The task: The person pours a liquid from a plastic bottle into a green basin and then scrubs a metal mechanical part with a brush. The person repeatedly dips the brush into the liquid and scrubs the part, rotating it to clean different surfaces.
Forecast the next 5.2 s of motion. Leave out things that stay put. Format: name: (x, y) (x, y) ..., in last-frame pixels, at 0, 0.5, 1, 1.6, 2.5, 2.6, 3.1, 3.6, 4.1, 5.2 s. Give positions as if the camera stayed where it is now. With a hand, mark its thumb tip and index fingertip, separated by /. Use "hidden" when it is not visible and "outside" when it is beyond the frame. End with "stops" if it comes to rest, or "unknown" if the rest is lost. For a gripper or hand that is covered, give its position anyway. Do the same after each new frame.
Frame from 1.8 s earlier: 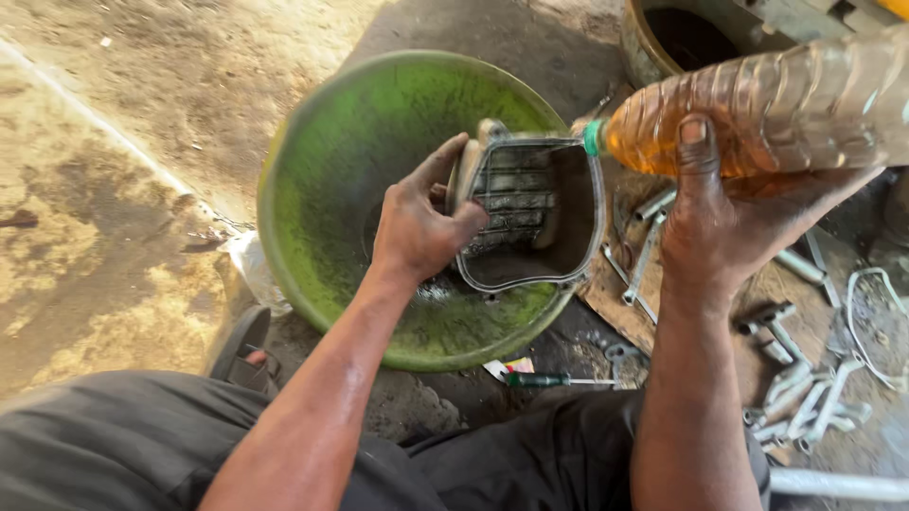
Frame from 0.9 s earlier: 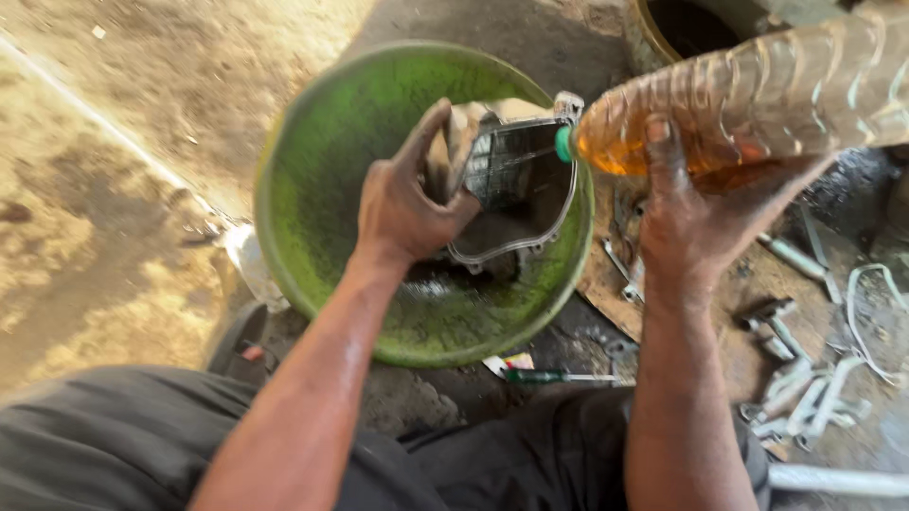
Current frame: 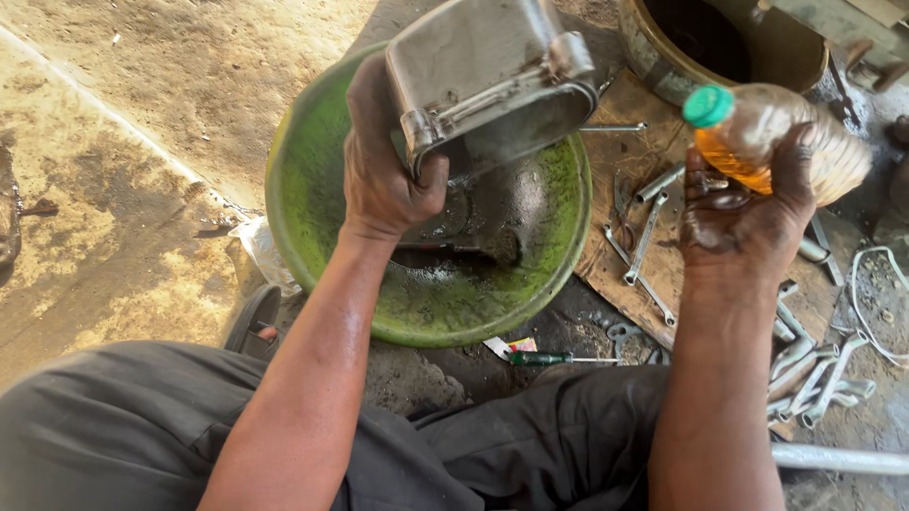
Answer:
plastic bottle of amber liquid with green cap: (778, 139) (789, 155) (698, 226) (576, 339) (573, 377) (583, 369) (542, 352) stops
silver metal valve cover: (490, 85) (576, 125) (430, 91) outside hidden hidden hidden hidden hidden hidden
greasy engine casing with black oil filter: hidden hidden outside outside outside outside outside outside outside (397, 127)
wooden-handled cleaning brush: (462, 250) (462, 250) (462, 250) (462, 250) (462, 250) (462, 250) (462, 250) (462, 250) (462, 250) (444, 242)
left hand: (446, 141)/(378, 63) (529, 157)/(429, 35) (387, 130)/(331, 73) (112, 94)/(146, 80) (273, 113)/(276, 103) (218, 104)/(226, 98) (162, 56)/(150, 61) outside outside (367, 103)/(321, 63)
right hand: (806, 132)/(775, 118) (841, 157)/(804, 139) (726, 208)/(669, 197) (574, 287)/(581, 294) (567, 347)/(574, 306) (575, 334)/(587, 292) (559, 287)/(591, 269) (581, 234)/(596, 224) (545, 241)/(555, 213) (441, 257)/(436, 233)

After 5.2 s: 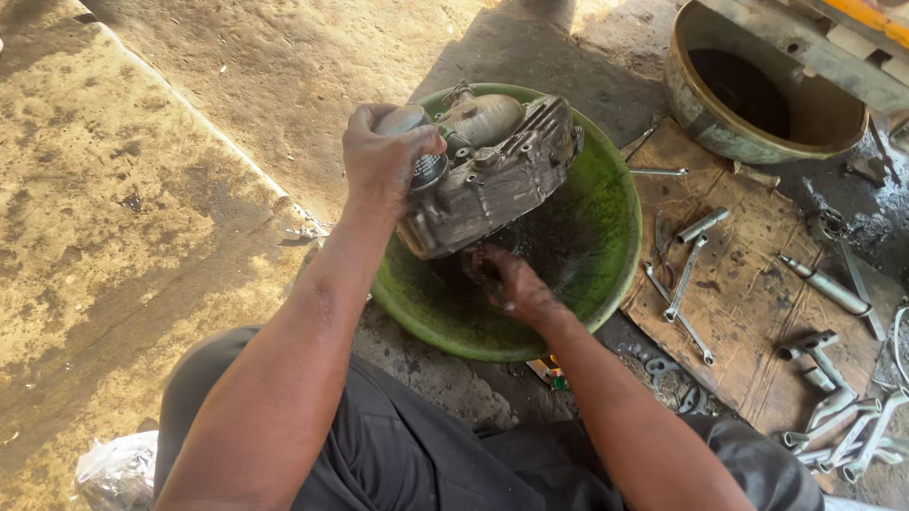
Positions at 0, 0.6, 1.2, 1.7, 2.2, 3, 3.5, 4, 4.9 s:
greasy engine casing with black oil filter: (486, 170) (501, 184) (514, 185) (485, 193) (505, 179) (520, 219) (516, 226) (517, 230) (523, 234)
wooden-handled cleaning brush: (486, 270) (637, 247) (664, 140) (615, 148) (547, 251) (565, 234) (556, 239) (546, 250) (568, 251)
left hand: (443, 145)/(403, 110) (437, 139)/(426, 150) (499, 247)/(463, 260) (470, 214)/(463, 123) (503, 189)/(475, 126) (523, 231)/(497, 153) (529, 236)/(504, 159) (521, 230)/(505, 166) (528, 239)/(505, 158)
right hand: (480, 283)/(476, 261) (570, 258)/(565, 234) (568, 155)/(582, 138) (544, 147)/(552, 124) (520, 199)/(523, 162) (541, 197)/(545, 171) (536, 200)/(545, 176) (528, 203)/(539, 171) (551, 225)/(571, 194)

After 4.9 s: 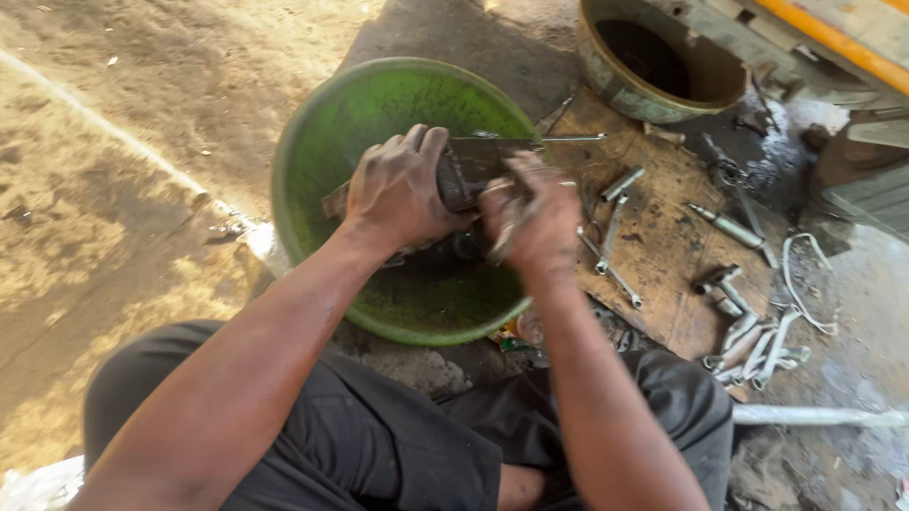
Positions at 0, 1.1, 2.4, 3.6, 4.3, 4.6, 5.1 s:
wooden-handled cleaning brush: (508, 220) (504, 221) (522, 218) (501, 216) (489, 221) (484, 218) (478, 213)
left hand: (468, 210)/(438, 132) (455, 216)/(425, 138) (449, 210)/(422, 122) (450, 242)/(424, 149) (452, 243)/(420, 140) (456, 240)/(413, 134) (453, 234)/(413, 128)
right hand: (491, 196)/(507, 165) (486, 182)/(483, 154) (507, 171)/(500, 150) (475, 193)/(483, 153) (473, 230)/(481, 141) (475, 224)/(474, 135) (468, 223)/(472, 132)

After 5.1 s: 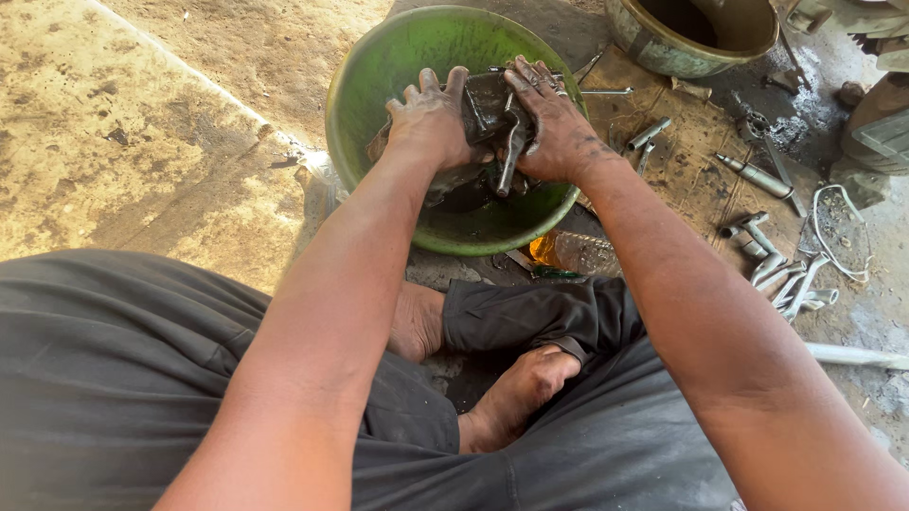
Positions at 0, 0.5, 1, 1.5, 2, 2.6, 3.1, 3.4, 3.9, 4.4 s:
greasy engine casing with black oil filter: (479, 131) (475, 130) (483, 129) (506, 131) (495, 133) (513, 110) (526, 157) (513, 136) (524, 134) (518, 126)
wooden-handled cleaning brush: (513, 146) (505, 144) (502, 153) (489, 185) (544, 146) (481, 171) (480, 225) (522, 152) (448, 197) (467, 202)
left hand: (491, 162)/(457, 65) (487, 156)/(451, 60) (470, 152)/(448, 71) (480, 152)/(467, 96) (494, 160)/(465, 84) (485, 130)/(474, 58) (486, 164)/(493, 94) (514, 162)/(490, 89) (470, 145)/(479, 92) (485, 132)/(468, 76)
right hand: (504, 156)/(509, 69) (494, 150)/(507, 61) (489, 155)/(506, 72) (486, 168)/(489, 99) (527, 125)/(529, 83) (488, 151)/(494, 101) (491, 194)/(491, 150) (535, 136)/(551, 98) (476, 177)/(487, 129) (475, 179)/(480, 133)

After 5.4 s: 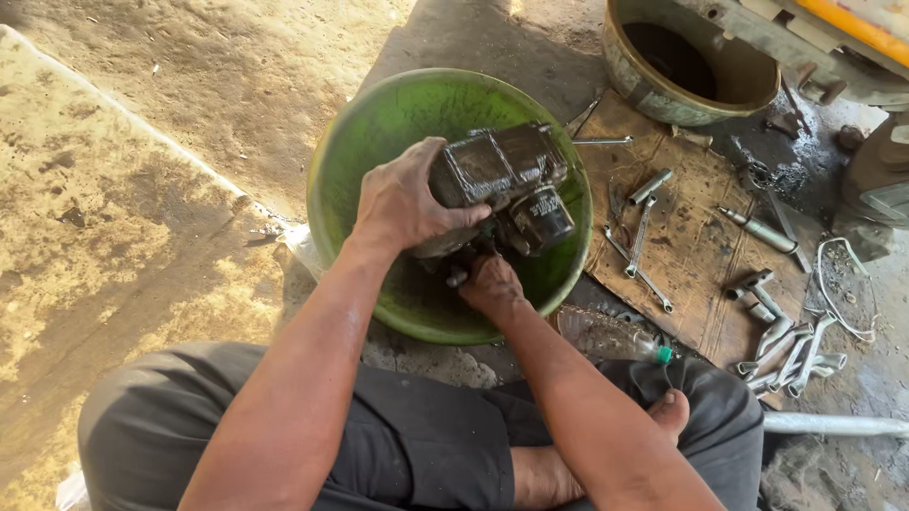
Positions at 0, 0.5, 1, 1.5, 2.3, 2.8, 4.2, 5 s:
greasy engine casing with black oil filter: (487, 187) (493, 189) (490, 190) (483, 193) (471, 202) (466, 201) (468, 198) (498, 208)
wooden-handled cleaning brush: (466, 270) (579, 244) (556, 214) (548, 227) (516, 229) (513, 234) (519, 221) (651, 169)
small dark greasy scrap: hidden hidden hidden hidden hidden (276, 54) (215, 126) (215, 126)
left hand: (483, 218)/(434, 135) (489, 217)/(445, 153) (493, 224)/(473, 142) (501, 233)/(465, 143) (478, 141)/(468, 150) (307, 65)/(276, 53) (461, 159)/(441, 155) (530, 228)/(506, 164)
right hand: (459, 283)/(471, 266) (536, 208)/(539, 180) (553, 186)/(544, 149) (533, 186)/(527, 167) (508, 192)/(514, 164) (508, 195)/(513, 169) (518, 177)/(506, 150) (573, 172)/(590, 175)

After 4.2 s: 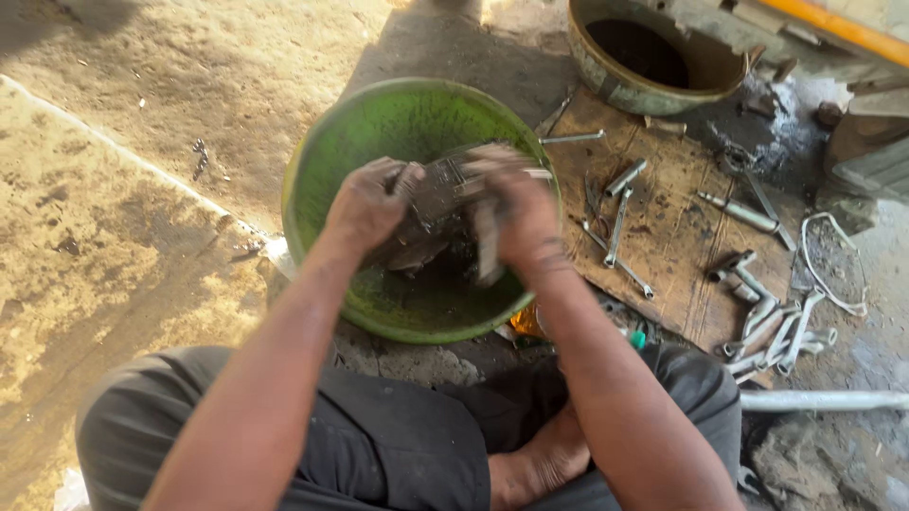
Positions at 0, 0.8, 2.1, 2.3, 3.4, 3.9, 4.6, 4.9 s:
greasy engine casing with black oil filter: (440, 210) (468, 218) (432, 208) (429, 199) (417, 167) stops
wooden-handled cleaning brush: (487, 230) (620, 168) (536, 138) (533, 143) (555, 242) (548, 193) (549, 196) (514, 193)
left hand: (428, 172)/(411, 170) (497, 236)/(470, 174) (405, 157)/(386, 178) (403, 148)/(387, 177) (396, 97)/(396, 115) (394, 97)/(392, 118) (393, 99)/(390, 108) (397, 100)/(397, 119)
right hand: (482, 186)/(469, 161) (542, 177)/(562, 179) (492, 160)/(493, 148) (480, 159)/(484, 144) (500, 259)/(489, 249) (496, 189)/(502, 171) (492, 186)/(497, 168) (473, 183)/(468, 167)

